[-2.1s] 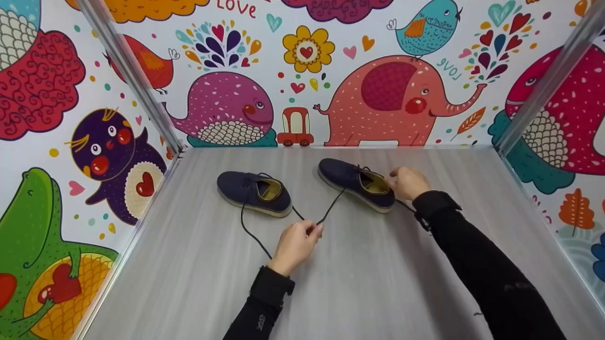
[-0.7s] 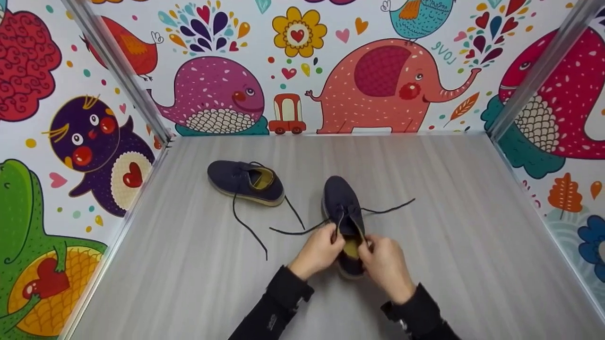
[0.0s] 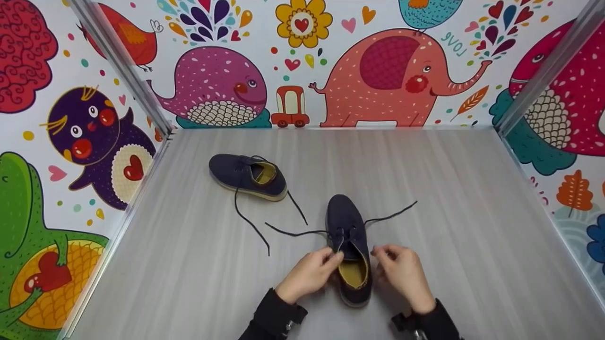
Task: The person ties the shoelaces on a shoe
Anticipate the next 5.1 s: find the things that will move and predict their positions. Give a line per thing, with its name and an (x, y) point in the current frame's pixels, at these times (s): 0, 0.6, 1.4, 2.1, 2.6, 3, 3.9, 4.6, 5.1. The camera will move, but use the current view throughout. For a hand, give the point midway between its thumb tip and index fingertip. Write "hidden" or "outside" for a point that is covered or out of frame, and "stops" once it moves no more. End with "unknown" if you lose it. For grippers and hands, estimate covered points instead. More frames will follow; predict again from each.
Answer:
left hand: (337, 265) (334, 238) (288, 213) (380, 189) (365, 197) (327, 216) (322, 233) (336, 225) (338, 232)
right hand: (371, 256) (361, 239) (411, 234) (424, 232) (422, 233) (423, 227) (331, 189) (365, 231) (365, 225)

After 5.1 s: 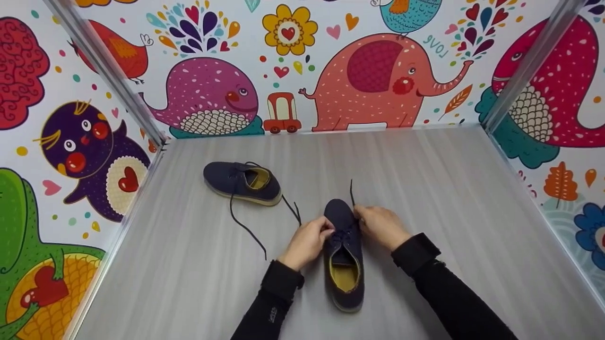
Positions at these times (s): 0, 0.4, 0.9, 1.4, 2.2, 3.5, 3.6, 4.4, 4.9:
left hand: (333, 233) (326, 235) (312, 247) (327, 246) (336, 222) (326, 229) (324, 230) (309, 242) (313, 246)
right hand: (359, 224) (382, 225) (421, 232) (389, 234) (344, 237) (349, 242) (349, 243) (397, 232) (360, 242)

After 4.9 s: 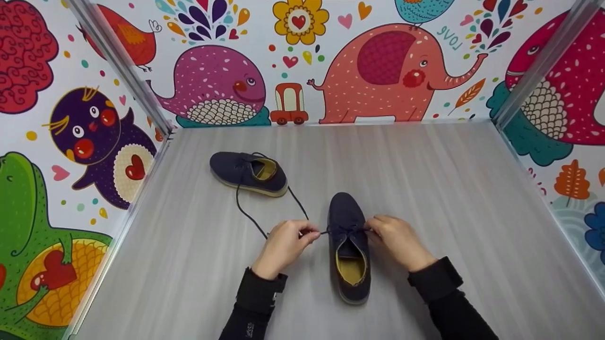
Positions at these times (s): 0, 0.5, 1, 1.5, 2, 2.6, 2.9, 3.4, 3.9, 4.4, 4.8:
left hand: (319, 238) (305, 237) (293, 244) (308, 208) (327, 212) (337, 232) (339, 218) (336, 220) (337, 228) (337, 228) (337, 223)
right hand: (366, 236) (408, 232) (407, 233) (408, 234) (404, 238) (372, 240) (368, 236) (374, 232) (352, 189) (331, 207) (339, 238)

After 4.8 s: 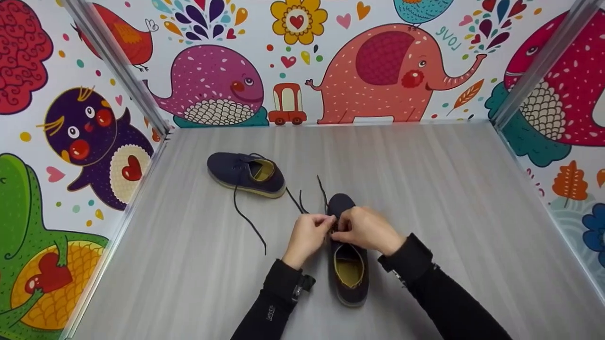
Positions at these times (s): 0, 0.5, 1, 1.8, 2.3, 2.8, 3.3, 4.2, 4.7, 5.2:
left hand: (335, 224) (328, 227) (326, 225) (326, 225) (324, 228) (326, 260) (326, 255) (328, 237) (343, 253) (334, 236)
right hand: (337, 240) (339, 239) (346, 235) (352, 234) (349, 233) (347, 230) (348, 230) (348, 225) stops

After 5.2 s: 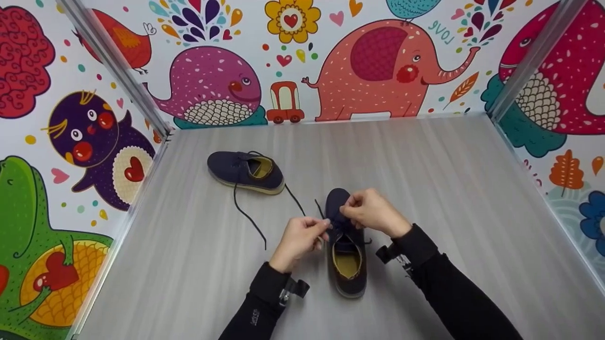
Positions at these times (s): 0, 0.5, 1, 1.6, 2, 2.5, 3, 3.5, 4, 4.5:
left hand: (331, 229) (343, 234) (336, 229) (334, 234) (329, 238) (331, 236) (330, 234) (330, 232) (330, 232) (334, 235)
right hand: (344, 216) (345, 213) (342, 216) (340, 238) (353, 247) (358, 239) (341, 225) (338, 232) (339, 235) (352, 238)

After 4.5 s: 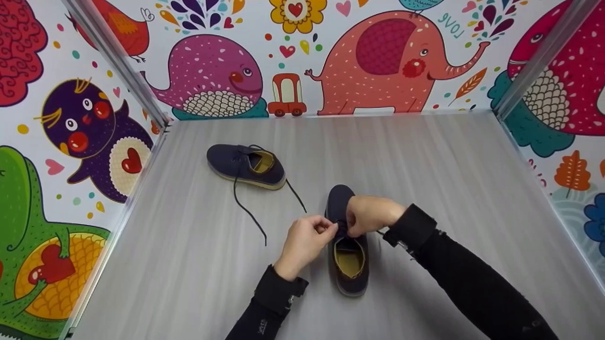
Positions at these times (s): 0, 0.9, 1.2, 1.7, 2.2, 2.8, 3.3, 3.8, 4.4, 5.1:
left hand: (336, 233) (338, 228) (342, 225) (339, 228) (334, 227) (324, 230) (321, 222) (314, 230) (309, 230) (314, 230)
right hand: (354, 236) (351, 225) (350, 225) (348, 222) (357, 234) (364, 233) (371, 227) (376, 228) (382, 235) (382, 237)

